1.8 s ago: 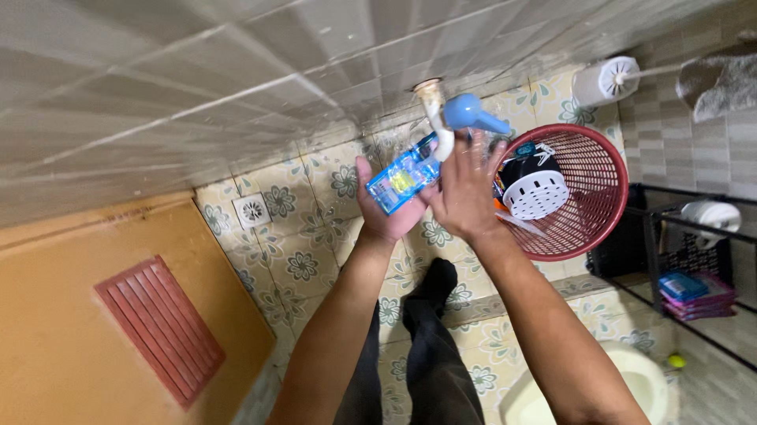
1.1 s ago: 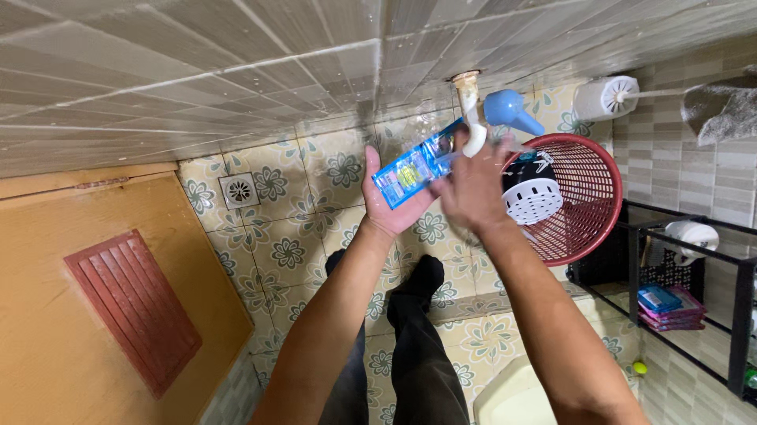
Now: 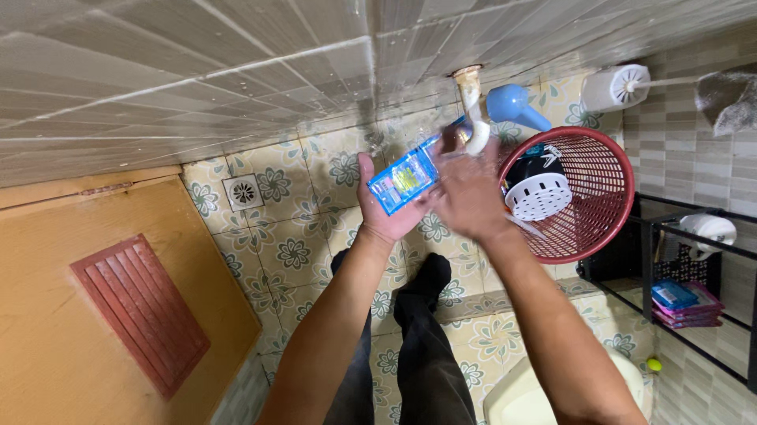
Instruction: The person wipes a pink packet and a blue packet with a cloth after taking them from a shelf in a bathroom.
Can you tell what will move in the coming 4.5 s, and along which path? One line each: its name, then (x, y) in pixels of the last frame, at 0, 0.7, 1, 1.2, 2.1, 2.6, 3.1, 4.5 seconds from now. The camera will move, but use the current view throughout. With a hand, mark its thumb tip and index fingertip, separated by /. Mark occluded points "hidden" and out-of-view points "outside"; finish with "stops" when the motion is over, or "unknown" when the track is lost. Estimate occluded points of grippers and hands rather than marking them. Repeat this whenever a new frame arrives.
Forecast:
blue sachet packet: (422, 166) (412, 178) (423, 180) (418, 170) (419, 183) (425, 175) (412, 182) (418, 177)
left hand: (357, 153)/(430, 149) (373, 177)/(425, 158) (380, 182)/(432, 160) (374, 182)/(428, 162) (365, 180)/(429, 157) (372, 170)/(437, 150) (373, 168)/(428, 149) (362, 177)/(426, 154)
right hand: (422, 199)/(435, 145) (415, 162)/(429, 143) (433, 150)/(439, 140) (416, 170)/(432, 147) (412, 150)/(446, 122) (431, 129)/(443, 120) (411, 150)/(436, 130) (416, 140)/(436, 124)

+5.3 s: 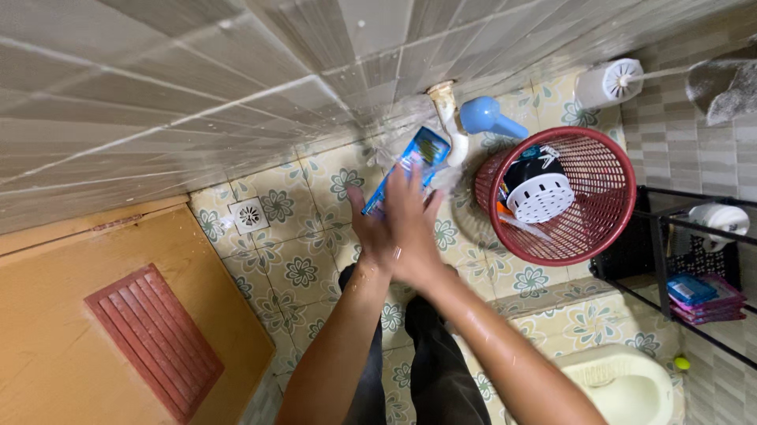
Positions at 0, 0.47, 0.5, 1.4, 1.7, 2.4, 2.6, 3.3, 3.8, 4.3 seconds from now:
blue sachet packet: (409, 169) (400, 181) (399, 182) (390, 166) (400, 183) (399, 191) (406, 204) (435, 173) (418, 176) (419, 182)
left hand: (346, 192)/(403, 163) (331, 191)/(402, 167) (332, 190)/(402, 167) (369, 151)/(397, 146) (386, 155)/(409, 149) (378, 165)/(425, 151) (384, 175)/(429, 157) (399, 152)/(452, 148) (392, 153)/(443, 144) (392, 161)/(437, 150)
right hand: (371, 217)/(397, 171) (398, 222)/(432, 180) (413, 207)/(442, 175) (397, 208)/(388, 185) (402, 184)/(406, 158) (381, 200)/(414, 156) (401, 174)/(430, 139) (398, 251)/(407, 191) (406, 235)/(411, 179) (415, 203)/(435, 153)

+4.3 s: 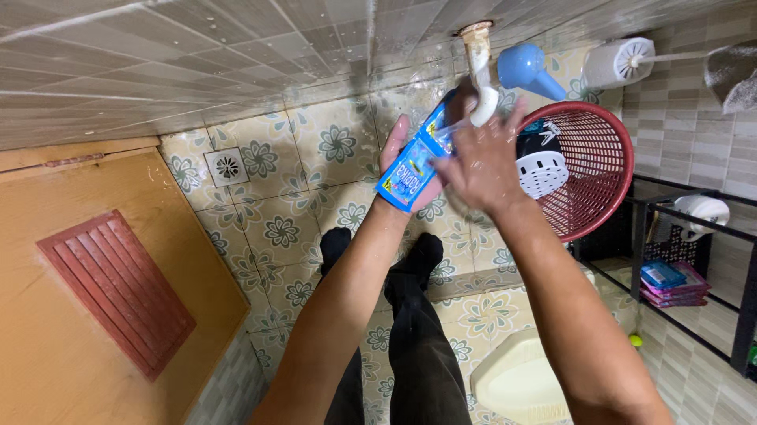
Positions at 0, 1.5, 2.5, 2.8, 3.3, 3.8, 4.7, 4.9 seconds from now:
blue sachet packet: (429, 144) (431, 137) (436, 119) (432, 114) (440, 135) (429, 124) (429, 116) (437, 109)
left hand: (402, 117)/(453, 110) (382, 114)/(448, 113) (415, 105)/(428, 120) (412, 101)/(424, 113) (421, 110)/(427, 114) (419, 124)/(418, 140) (412, 98)/(423, 121) (428, 108)/(437, 109)
right hand: (424, 165)/(451, 112) (481, 110)/(483, 99) (444, 126)/(446, 135) (437, 117)/(445, 127) (460, 117)/(455, 122) (443, 125)/(440, 136) (437, 117)/(446, 124) (462, 115)/(461, 105)

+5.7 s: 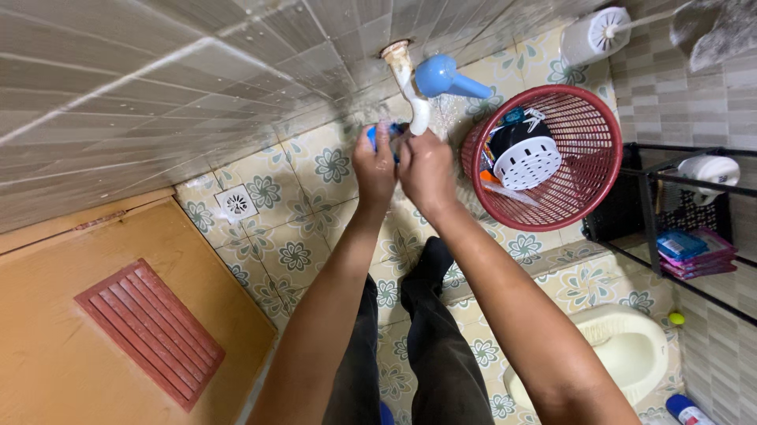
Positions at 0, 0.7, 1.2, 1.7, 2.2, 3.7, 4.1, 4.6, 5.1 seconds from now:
blue sachet packet: (381, 137) (366, 192) outside hidden hidden hidden hidden hidden hidden
blue tap handle: (446, 78) (435, 64) (427, 97) stops
left hand: (380, 125)/(391, 129) (356, 202)/(354, 183) (185, 383)/(226, 347) unknown
right hand: (404, 143)/(399, 137) (428, 77)/(457, 92) outside unknown

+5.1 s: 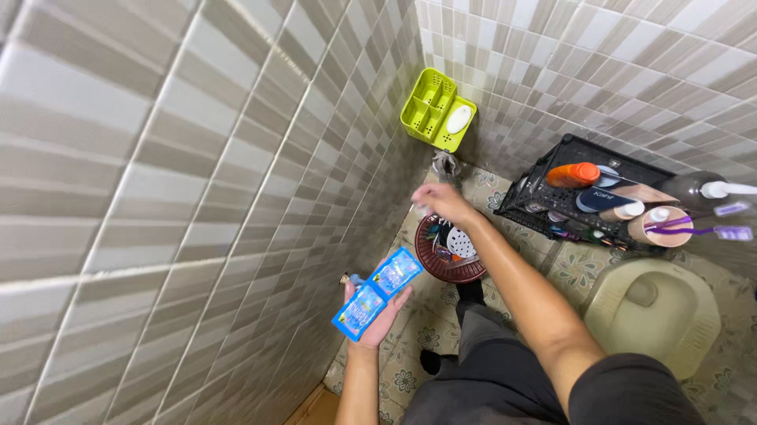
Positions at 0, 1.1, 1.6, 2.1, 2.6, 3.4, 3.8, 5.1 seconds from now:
blue sachet packet: (378, 292) (347, 271) (348, 386) outside outside outside outside outside
grey cloth: (446, 168) (428, 225) (378, 392) (479, 371) (482, 388) (493, 379) (521, 381) (577, 393)
left hand: (346, 280)/(384, 260) (303, 265)/(352, 239) (289, 399)/(370, 365) outside outside/(499, 389) outside outside (399, 390)/outside
right hand: (418, 203)/(418, 201) (455, 243)/(440, 224) outside outside/(444, 372) outside/(500, 388) outside/(499, 374) outside/(524, 384) outside/(634, 402)

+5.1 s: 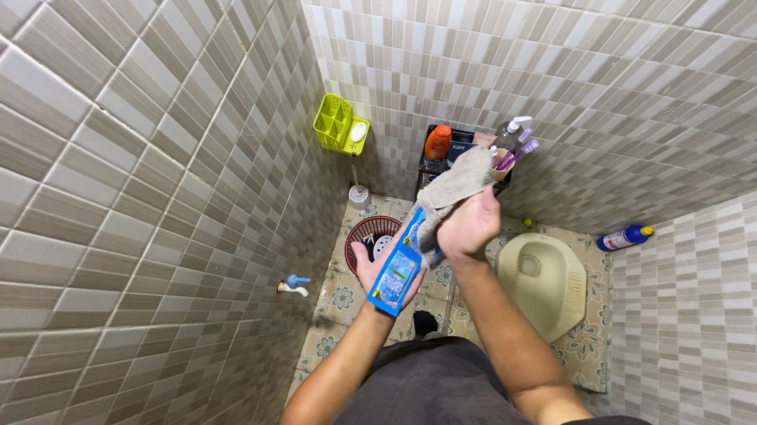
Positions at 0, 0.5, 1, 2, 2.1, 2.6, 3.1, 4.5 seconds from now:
blue sachet packet: (405, 254) (373, 243) (394, 209) (391, 194) (387, 193) (383, 221) (412, 266) (398, 214)
grey cloth: (455, 189) (440, 218) (398, 257) (404, 246) (402, 240) (388, 258) (429, 208) (390, 268)
left hand: (347, 240)/(414, 218) (320, 230)/(388, 210) (340, 248)/(393, 183) (354, 242)/(390, 199) (357, 245)/(381, 198) (331, 215)/(393, 196) (371, 238)/(428, 219) (343, 216)/(400, 185)
right hand: (493, 191)/(472, 153) (426, 284)/(413, 260) (407, 291)/(397, 238) (423, 254)/(387, 231) (422, 246)/(381, 229) (366, 301)/(369, 267) (434, 207)/(429, 188) (385, 302)/(374, 271)

